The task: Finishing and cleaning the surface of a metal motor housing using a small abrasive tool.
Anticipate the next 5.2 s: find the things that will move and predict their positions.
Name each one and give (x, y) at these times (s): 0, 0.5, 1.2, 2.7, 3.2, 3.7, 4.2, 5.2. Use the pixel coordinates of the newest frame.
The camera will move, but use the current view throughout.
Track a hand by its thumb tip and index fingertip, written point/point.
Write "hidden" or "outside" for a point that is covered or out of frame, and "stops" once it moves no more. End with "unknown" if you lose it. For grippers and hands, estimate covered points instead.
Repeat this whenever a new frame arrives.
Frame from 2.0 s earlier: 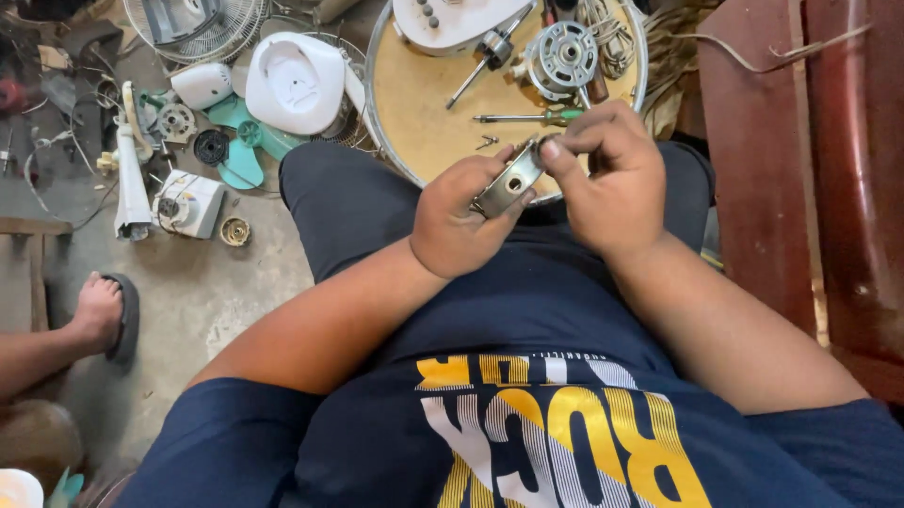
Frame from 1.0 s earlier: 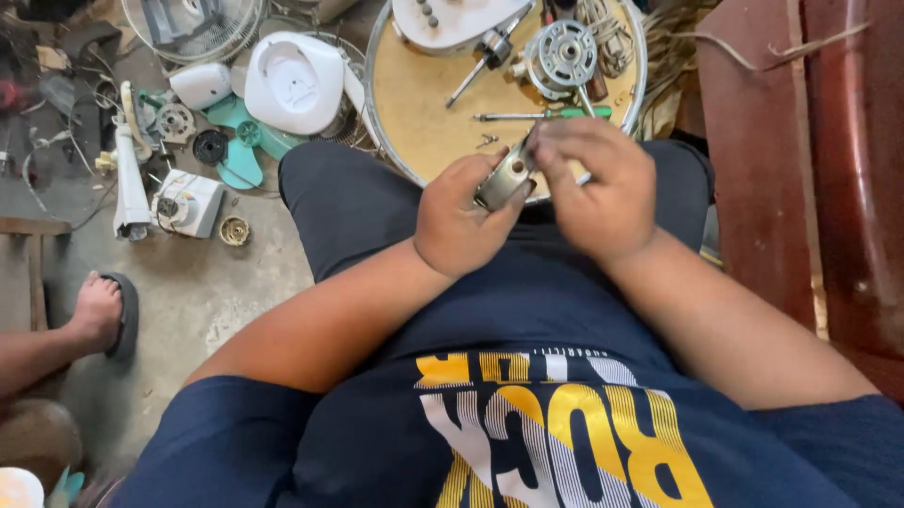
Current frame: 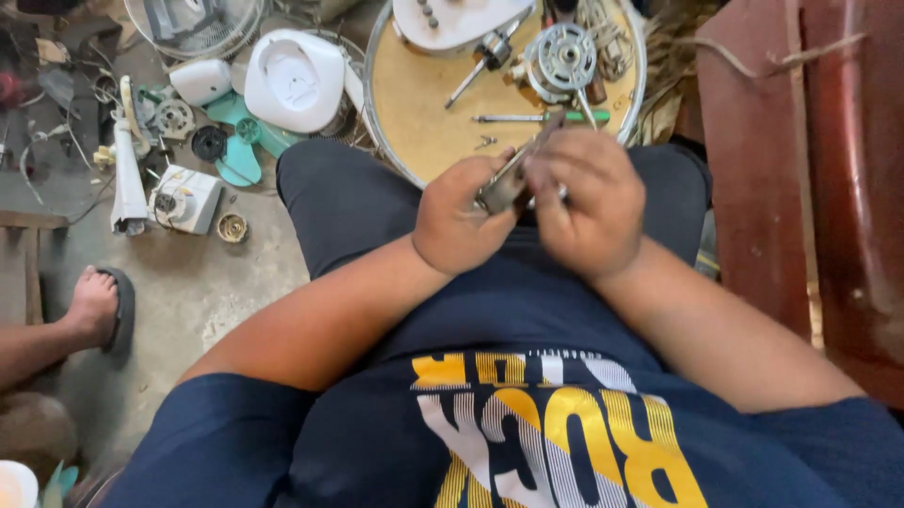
round silver metal motor housing: (506, 183) (503, 191) (494, 189) (492, 181) (494, 184) (496, 190) (492, 181) (486, 185)
dark folded piece of sandpaper: (542, 137) (538, 150) (527, 158) (525, 156) (529, 151) (521, 156) (524, 133) (525, 155)
right hand: (536, 160)/(530, 156) (533, 166)/(527, 165) (497, 201)/(497, 192) (494, 200)/(491, 194) (506, 193)/(502, 188) (509, 172)/(508, 167) (506, 172)/(503, 166) (499, 194)/(497, 189)

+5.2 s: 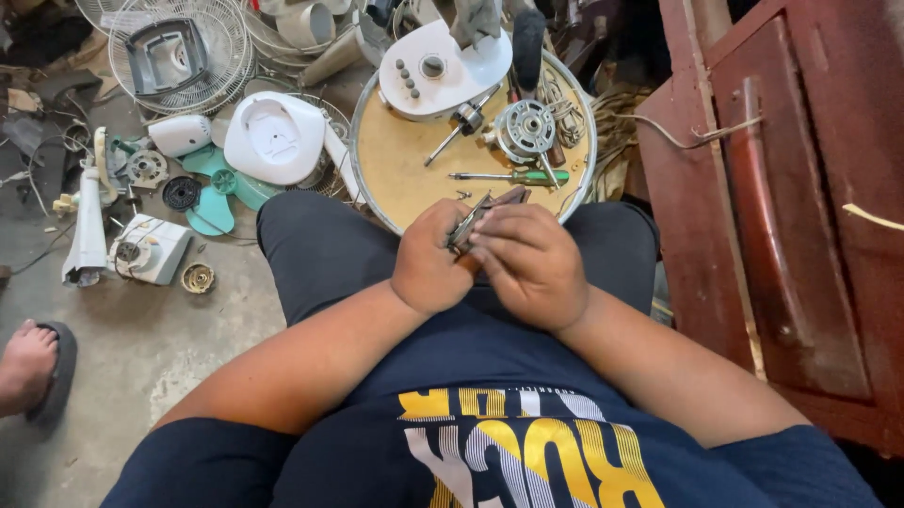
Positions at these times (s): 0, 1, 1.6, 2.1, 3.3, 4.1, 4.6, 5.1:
round silver metal motor housing: (465, 230) (470, 230) (471, 231) (486, 236) (469, 232) (472, 240) (476, 236) (476, 233)
left hand: (486, 242)/(473, 236) (489, 238)/(466, 248) (489, 240)/(461, 251) (503, 246)/(487, 232) (495, 230)/(472, 240) (496, 241)/(484, 237) (494, 235)/(483, 241) (493, 239)/(474, 246)
right hand: (478, 236)/(476, 232) (502, 209)/(498, 212) (502, 209)/(501, 213) (528, 193)/(523, 209) (490, 225)/(487, 215) (485, 233)/(482, 222) (488, 218)/(485, 212) (491, 222)/(484, 211)

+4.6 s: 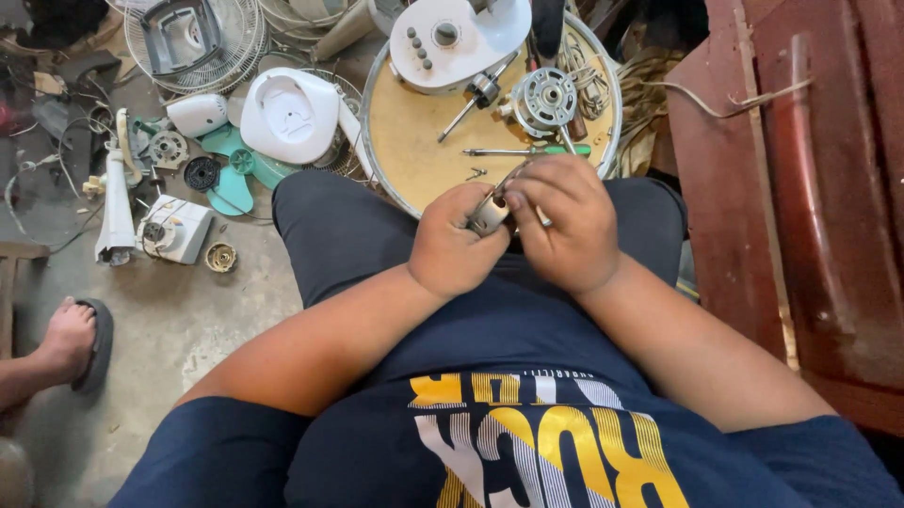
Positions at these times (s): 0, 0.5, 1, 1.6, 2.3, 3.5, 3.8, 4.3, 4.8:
round silver metal motor housing: (489, 213) (489, 210) (494, 213) (507, 201) (504, 197) (486, 201) (489, 195) (488, 205) (493, 201)
dark folded piece of sandpaper: (511, 178) (506, 178) (511, 179) (534, 163) (532, 162) (518, 172) (528, 161) (520, 171) (524, 164)
left hand: (508, 212)/(497, 218) (508, 215)/(487, 224) (509, 217)/(502, 214) (526, 214)/(514, 193) (509, 219)/(496, 213) (500, 220)/(496, 216) (499, 219)/(492, 209) (507, 218)/(499, 199) (505, 214)/(499, 204)
right hand: (500, 194)/(498, 187) (503, 199)/(496, 186) (516, 190)/(511, 183) (540, 166)/(533, 164) (521, 180)/(517, 173) (506, 193)/(502, 182) (513, 196)/(508, 171) (498, 212)/(506, 180) (515, 183)/(511, 176)

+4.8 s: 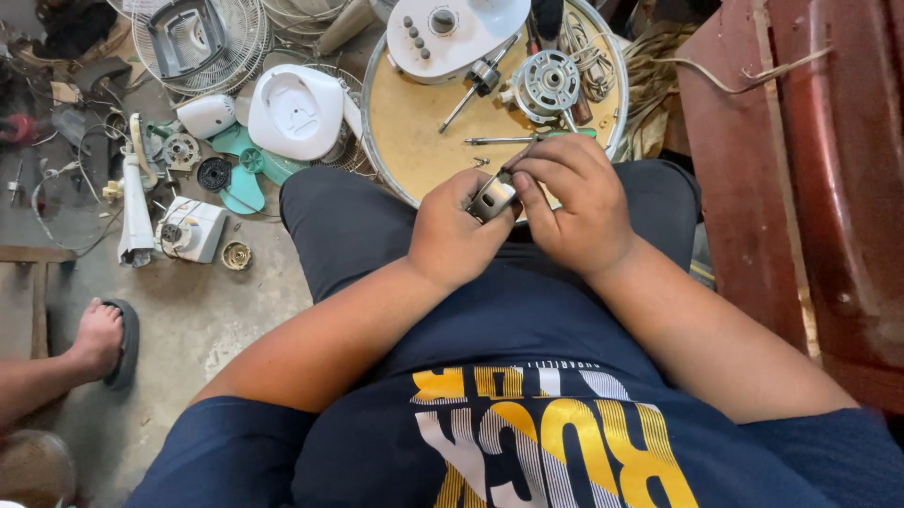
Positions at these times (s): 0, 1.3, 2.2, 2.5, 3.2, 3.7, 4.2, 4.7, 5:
round silver metal motor housing: (493, 196) (491, 204) (490, 206) (495, 201) (506, 198) (530, 185) (493, 208) (501, 200) (498, 200)
dark folded piece of sandpaper: (518, 158) (512, 165) (514, 167) (516, 167) (534, 163) (556, 152) (519, 169) (522, 162) (515, 166)
left hand: (505, 209)/(499, 199) (517, 211)/(496, 204) (514, 209)/(490, 218) (517, 212)/(484, 223) (516, 215)/(481, 225) (517, 233)/(524, 177) (514, 222)/(514, 194) (521, 212)/(504, 192) (518, 208)/(503, 191)
right hand: (509, 178)/(506, 171) (516, 184)/(507, 173) (513, 170)/(508, 177) (521, 165)/(516, 171) (507, 206)/(534, 164) (493, 213)/(557, 153) (478, 237)/(495, 197) (519, 177)/(516, 176) (513, 172)/(511, 174)

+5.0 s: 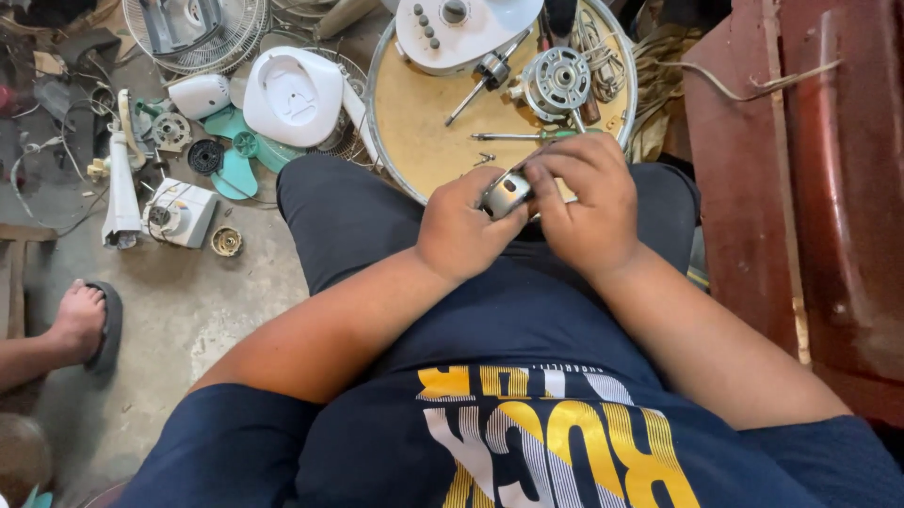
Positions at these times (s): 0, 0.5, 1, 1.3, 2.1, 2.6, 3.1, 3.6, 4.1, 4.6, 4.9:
dark folded piece of sandpaper: (530, 159) (505, 187) (543, 161) (562, 159) (571, 185) (568, 188) (508, 175) (505, 176) (520, 167) stops
left hand: (526, 203)/(511, 185) (524, 211)/(510, 191) (523, 208)/(503, 192) (524, 198)/(497, 186) (499, 173)/(495, 185) (486, 171)/(492, 173) (523, 208)/(496, 200) (508, 204)/(499, 201) stops
right hand: (528, 166)/(525, 168) (509, 189)/(507, 188) (545, 157)/(539, 170) (569, 147)/(557, 164) (598, 132)/(583, 143) (590, 145)/(571, 155) (508, 193)/(510, 178) (508, 181)/(508, 178) (517, 180)/(519, 183) (498, 206)/(497, 203) (511, 193)/(509, 185)

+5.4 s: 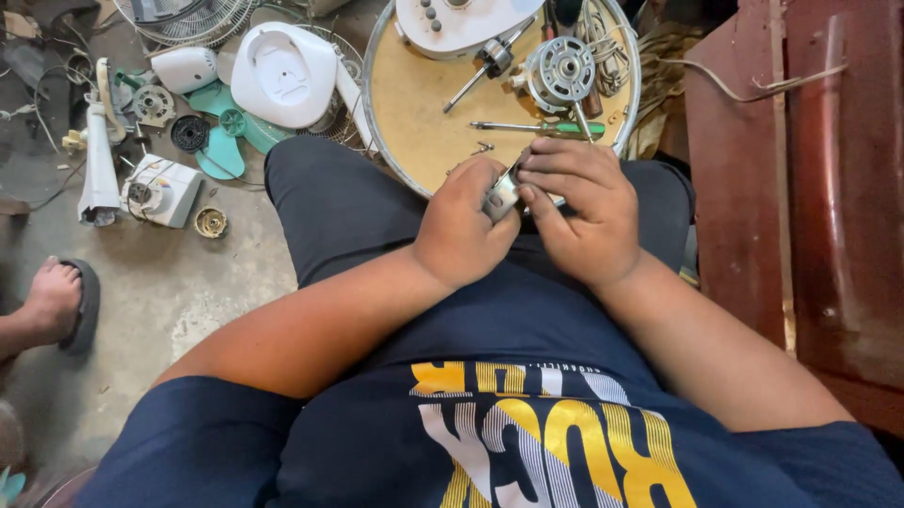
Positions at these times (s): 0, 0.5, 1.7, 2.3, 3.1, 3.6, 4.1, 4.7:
round silver metal motor housing: (503, 192) (506, 191) (509, 189) (503, 190) (514, 199) (521, 182) (526, 171) (543, 195)
dark folded piece of sandpaper: (524, 158) (535, 162) (530, 201) (536, 178) (551, 163) (550, 163) (557, 159) (579, 202)
left hand: (512, 199)/(505, 193) (516, 200)/(504, 194) (512, 205)/(509, 187) (512, 198)/(501, 196) (533, 212)/(510, 212) (535, 184)/(505, 208) (522, 192)/(521, 177) (551, 227)/(558, 152)
right hand: (521, 176)/(523, 172) (537, 176)/(526, 166) (517, 195)/(527, 194) (521, 176)/(530, 185) (544, 172)/(552, 174) (555, 153)/(549, 147) (532, 195)/(546, 116) (582, 159)/(570, 159)

